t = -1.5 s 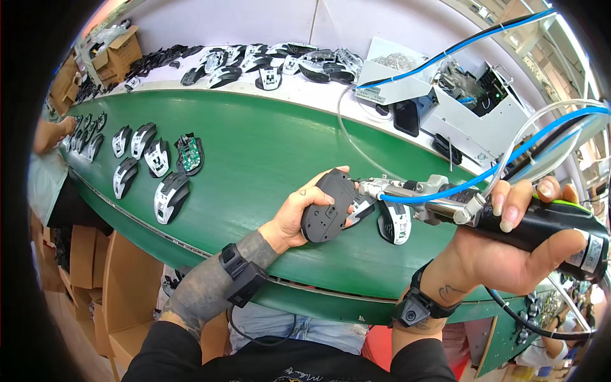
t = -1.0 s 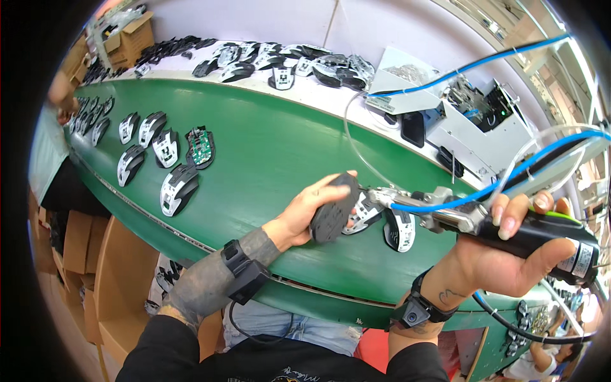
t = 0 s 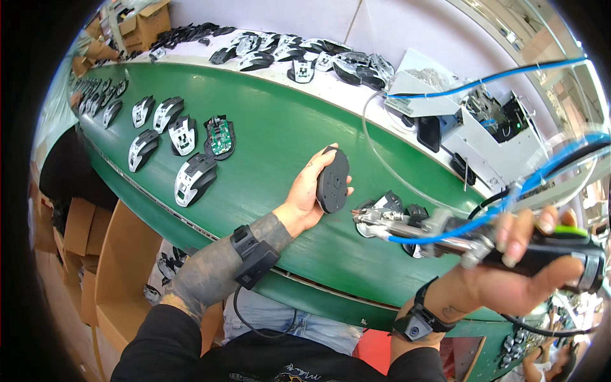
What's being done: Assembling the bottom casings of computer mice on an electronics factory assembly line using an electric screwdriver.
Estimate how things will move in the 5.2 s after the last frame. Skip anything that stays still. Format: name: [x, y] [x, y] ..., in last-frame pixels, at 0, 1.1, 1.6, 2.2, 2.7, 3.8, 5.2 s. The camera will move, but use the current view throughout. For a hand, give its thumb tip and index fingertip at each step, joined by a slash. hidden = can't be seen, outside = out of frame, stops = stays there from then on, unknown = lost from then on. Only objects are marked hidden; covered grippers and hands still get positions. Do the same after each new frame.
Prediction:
electric screwdriver: [496, 253] [497, 243] [504, 242] [510, 237] [524, 229] [517, 229] [503, 235]
black and white computer mouse: [332, 180] [361, 221] stops
black and white mouse top shell: [195, 179] [195, 179] [214, 142] [269, 160] [340, 196] [343, 208] [311, 191]
mouse base with green circuit board: [220, 137] [220, 137] [246, 148] [274, 161] [345, 194] [346, 206] [320, 188]
left hand: [329, 153]/[341, 148] [263, 174]/[259, 141] [231, 123]/[209, 114] [280, 166]/[274, 141] [337, 162]/[359, 156] [342, 179]/[364, 172] [332, 164]/[340, 152]
right hand: [575, 283]/[573, 204] [573, 244]/[563, 191] [572, 235]/[555, 179] [571, 228]/[563, 184] [586, 253]/[578, 197] [592, 266]/[582, 209] [593, 270]/[589, 208]

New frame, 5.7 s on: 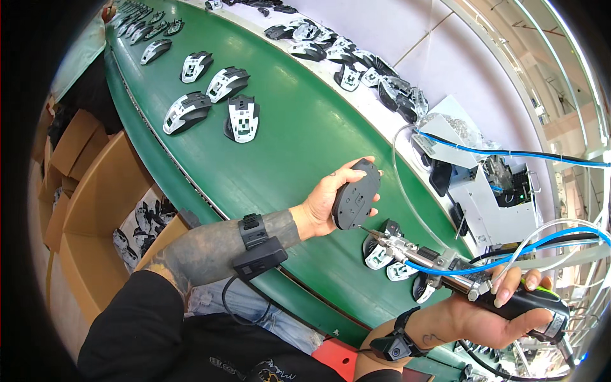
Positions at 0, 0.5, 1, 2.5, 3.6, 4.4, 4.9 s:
electric screwdriver: [482, 289] [479, 288] [475, 295] [503, 367] hidden hidden hidden
black and white mouse top shell: [353, 196] [354, 197] [356, 205] [362, 217] stops
black and white mouse top shell: [243, 118] [243, 118] [243, 118] [249, 77] [248, 122] [292, 143] [238, 46]
black and white mouse top shell: [227, 83] [227, 83] [227, 83] [227, 83] [227, 83] [292, 148] [241, 51]
black and white mouse top shell: [186, 112] [186, 112] [186, 112] [186, 112] [197, 115] [285, 133] [234, 39]
black and white mouse top shell: [196, 66] [196, 66] [196, 66] [196, 66] [196, 66] [196, 66] [232, 57]
left hand: [359, 173]/[372, 163] [361, 173]/[373, 161] [364, 184]/[373, 174] [264, 95]/[260, 61] [211, 128]/[208, 100] [269, 160]/[302, 116] [234, 76]/[235, 34]
right hand: [547, 323]/[551, 273] [545, 319]/[547, 266] [543, 337]/[551, 282] [484, 330]/[497, 311] [451, 321]/[471, 316] [450, 323]/[467, 318] [438, 325]/[458, 318]

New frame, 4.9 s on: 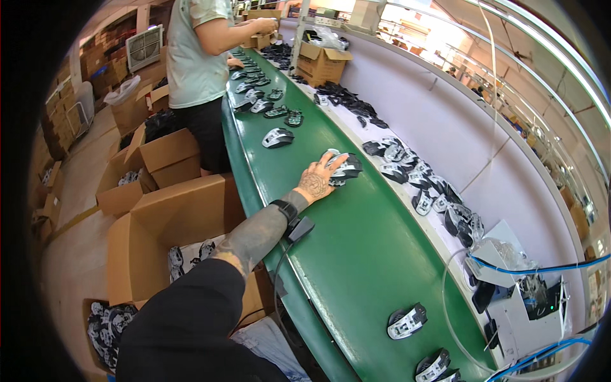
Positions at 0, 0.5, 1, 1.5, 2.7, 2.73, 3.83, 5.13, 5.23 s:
electric screwdriver: hidden outside outside [521, 363] stops
black and white mouse top shell: [344, 167] [296, 146] [203, 218] hidden hidden hidden hidden hidden hidden
black and white mouse top shell: [345, 171] [293, 150] [201, 217] hidden hidden hidden hidden hidden hidden
black and white mouse top shell: [343, 162] [297, 136] [202, 212] hidden hidden hidden hidden hidden hidden
black and white mouse top shell: [339, 177] [287, 157] [199, 217] hidden hidden hidden hidden hidden hidden
left hand: [337, 191]/[343, 156] [289, 169]/[292, 136] [212, 228]/[207, 216] [265, 173]/[259, 149] [434, 290]/[440, 279] [453, 283]/[458, 272] [524, 129]/[515, 118] [497, 261]/[499, 256] [503, 260]/[505, 255]
right hand: outside outside outside outside outside outside outside/[342, 376] outside outside

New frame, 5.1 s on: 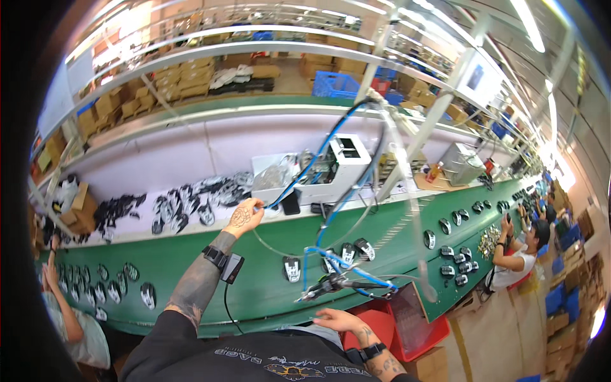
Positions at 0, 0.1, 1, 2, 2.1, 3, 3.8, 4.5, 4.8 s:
clear plastic bag of screws: [272, 178] [272, 178] [272, 178] [258, 180] [252, 176] [370, 150] [369, 163] stops
left hand: [262, 210]/[261, 204] [264, 205]/[264, 199] [272, 179]/[268, 172] [249, 167]/[246, 173] [245, 158]/[242, 164] [358, 133]/[355, 136] [346, 155]/[343, 162] [341, 151]/[339, 157] [340, 152]/[334, 155]
right hand: [315, 321]/[317, 314] [331, 319]/[335, 316] [374, 321]/[377, 322] [390, 262]/[390, 261] [394, 251]/[394, 251] [390, 156]/[376, 155] [385, 159]/[378, 161] [374, 163]/[382, 163] [373, 163]/[385, 165]

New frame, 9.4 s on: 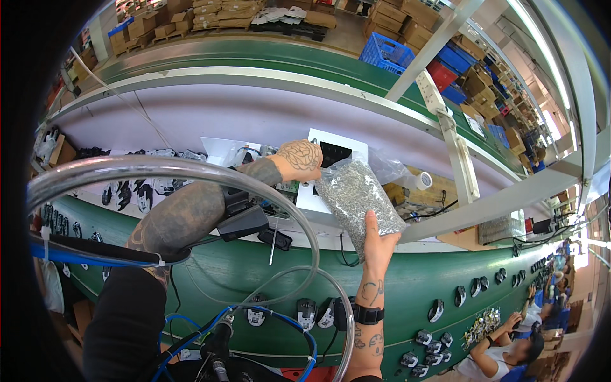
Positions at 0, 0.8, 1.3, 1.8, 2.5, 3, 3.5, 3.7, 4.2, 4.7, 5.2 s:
clear plastic bag of screws: [359, 202] [360, 202] [357, 200] [358, 201] [369, 199] [368, 200] [358, 203] [357, 201] [359, 203] [371, 206] [381, 211]
left hand: [316, 177]/[309, 173] [318, 177]/[310, 173] [316, 175]/[309, 172] [315, 176]/[308, 173] [330, 177]/[326, 171] [331, 183]/[326, 176] [317, 179]/[311, 174] [316, 177]/[312, 171] [323, 181]/[314, 176] [356, 169]/[352, 169] [414, 174]/[409, 178]

